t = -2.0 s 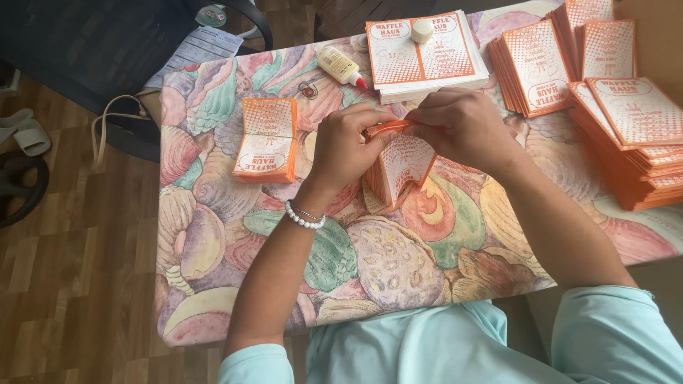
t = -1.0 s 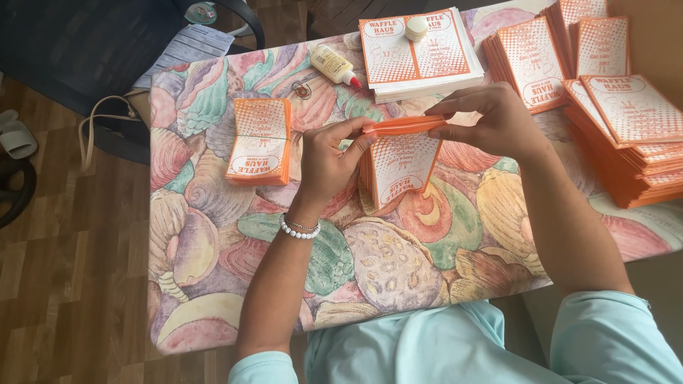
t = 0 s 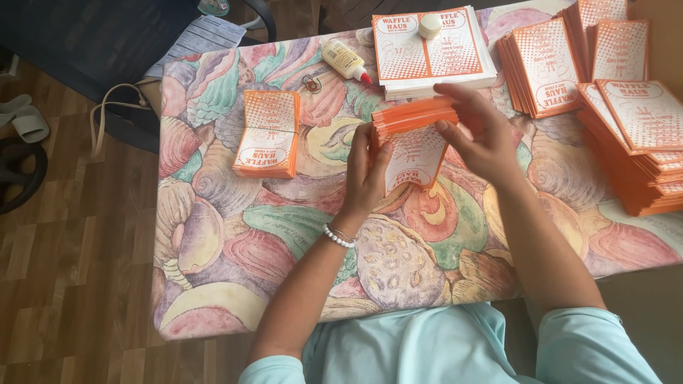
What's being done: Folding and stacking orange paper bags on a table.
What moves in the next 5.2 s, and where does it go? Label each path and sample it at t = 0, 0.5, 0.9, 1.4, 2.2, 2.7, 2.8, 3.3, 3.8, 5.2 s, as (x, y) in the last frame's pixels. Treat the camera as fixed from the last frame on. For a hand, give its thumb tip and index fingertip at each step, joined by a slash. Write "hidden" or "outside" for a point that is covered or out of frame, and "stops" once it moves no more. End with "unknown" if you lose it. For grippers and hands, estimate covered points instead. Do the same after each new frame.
left hand: (389, 143)/(389, 128) (414, 158)/(391, 128) (412, 155)/(382, 108) (417, 159)/(365, 100) (416, 158)/(385, 115) (415, 153)/(389, 136) (415, 153)/(390, 136) (411, 146)/(392, 136) (407, 143)/(390, 138) (401, 140)/(383, 114)
right hand: (433, 124)/(433, 90) (441, 162)/(437, 131) (465, 157)/(434, 120) (472, 150)/(436, 121) (468, 151)/(433, 110) (431, 156)/(421, 138) (429, 155)/(422, 138) (442, 147)/(427, 120) (428, 159)/(425, 130) (423, 146)/(428, 132)

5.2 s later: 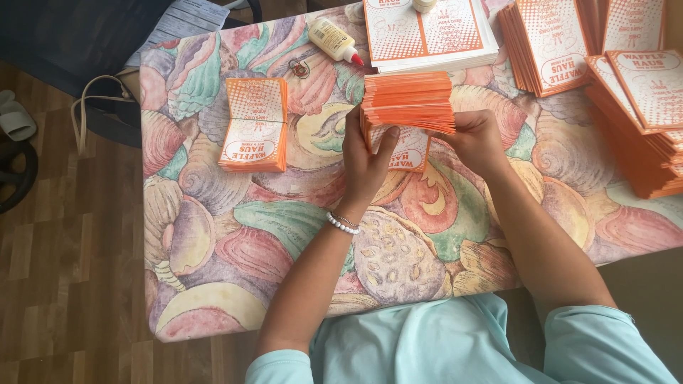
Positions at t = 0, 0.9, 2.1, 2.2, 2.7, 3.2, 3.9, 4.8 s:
loose stack of orange and white paper bags: (406, 119) (406, 115) (407, 140) (409, 145) (412, 185) stops
left hand: (394, 130)/(373, 101) (392, 128)/(373, 109) (377, 133)/(370, 129) (380, 140)/(375, 140) (385, 250)/(371, 237) (376, 210)/(386, 141) (371, 212)/(378, 153) (373, 213)/(380, 149)
right hand: (419, 134)/(424, 119) (427, 117)/(419, 127) (432, 123)/(429, 116) (439, 131)/(433, 129) (404, 157)/(396, 157) (403, 154)/(396, 153) (397, 173)/(393, 137) (412, 224)/(388, 142)

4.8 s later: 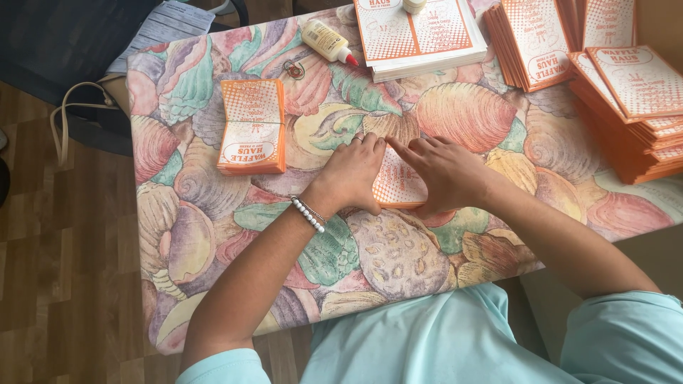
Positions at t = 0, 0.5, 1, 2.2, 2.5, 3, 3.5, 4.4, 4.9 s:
left hand: (377, 210)/(380, 146) (376, 207)/(379, 147) (417, 170)/(425, 131) (394, 178)/(392, 142) (392, 176)/(387, 142) (401, 185)/(409, 157) (398, 190)/(394, 147) (385, 183)/(388, 145) (386, 185)/(387, 148)
right hand: (417, 219)/(390, 138) (385, 177)/(396, 148) (387, 193)/(389, 154) (409, 188)/(426, 149) (403, 199)/(424, 148) (401, 206)/(422, 148) (399, 204)/(421, 147) (408, 209)/(428, 149) (391, 175)/(402, 136)

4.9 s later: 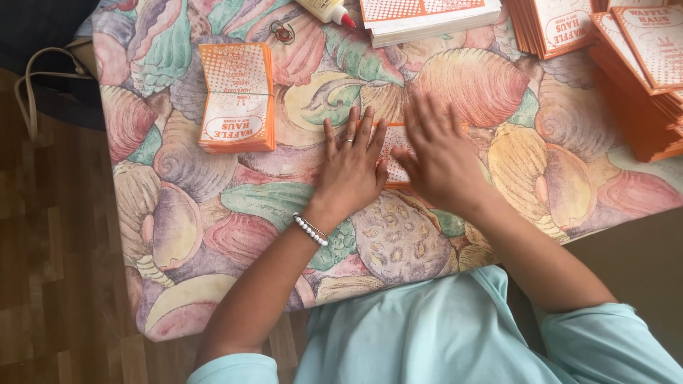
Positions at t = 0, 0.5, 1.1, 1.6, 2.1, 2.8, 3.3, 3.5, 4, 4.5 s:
loose stack of orange and white paper bags: (407, 156) (404, 155) (407, 155) (407, 155) (405, 157) (405, 155) (404, 155) (406, 130) (430, 85) (433, 80)
left hand: (383, 164)/(384, 123) (380, 165)/(381, 120) (397, 171)/(386, 122) (397, 171)/(395, 127) (396, 170)/(378, 116) (392, 174)/(380, 114) (393, 169)/(367, 105) (384, 142)/(298, 87) (426, 100)/(414, 78) (427, 99)/(404, 79)
right hand: (388, 153)/(401, 110) (398, 183)/(417, 125) (409, 191)/(427, 123) (428, 189)/(427, 182) (403, 143)/(395, 120) (383, 138)/(386, 127) (385, 134)/(384, 121) (401, 105)/(402, 82) (444, 100)/(507, 14) (506, 61)/outside

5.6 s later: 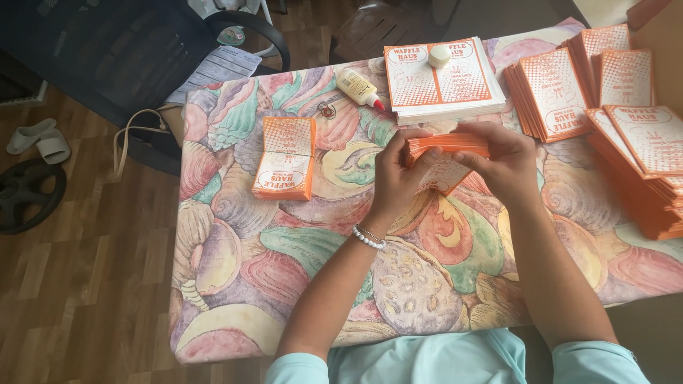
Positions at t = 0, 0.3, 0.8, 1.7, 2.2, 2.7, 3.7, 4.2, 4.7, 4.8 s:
left hand: (438, 150)/(430, 134) (439, 156)/(431, 129) (430, 146)/(431, 137) (425, 147)/(424, 140) (429, 147)/(431, 141) (431, 145)/(433, 140) (411, 133)/(427, 136) (411, 138)/(428, 140) (432, 144)/(440, 128) (431, 151)/(435, 131)
right hand: (450, 157)/(459, 126) (453, 152)/(462, 138) (542, 136)/(560, 97) outside outside outside (427, 149)/(429, 117) (463, 162)/(472, 126) (467, 152)/(474, 140) (467, 151)/(476, 137)

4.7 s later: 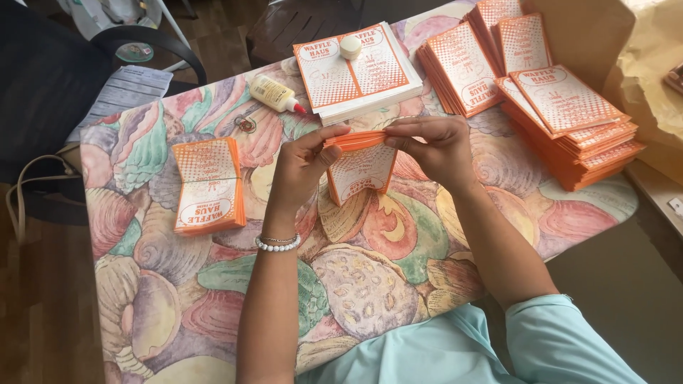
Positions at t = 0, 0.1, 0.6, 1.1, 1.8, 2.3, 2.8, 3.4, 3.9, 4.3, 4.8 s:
loose stack of orange and white paper bags: (361, 165) (362, 165) (360, 170) (354, 166) (366, 155) (365, 163) (367, 193) (323, 221) (311, 211) (315, 215) (360, 125)
left hand: (344, 145)/(350, 126) (346, 151)/(347, 130) (348, 143)/(350, 134) (364, 168)/(336, 126) (377, 148)/(353, 147) (349, 146)/(342, 126) (328, 136)/(330, 133) (270, 171)/(272, 168) (255, 171)/(258, 171) (257, 175)/(258, 175) (253, 181)/(173, 153)
right hand: (385, 144)/(389, 130) (386, 142)/(390, 128) (352, 165)/(352, 119) (349, 144)/(349, 131) (376, 169)/(382, 105) (380, 146)/(383, 129) (395, 135)/(393, 117) (472, 163)/(362, 102) (331, 180)/(317, 171) (327, 193)/(322, 190) (379, 117)/(374, 119)

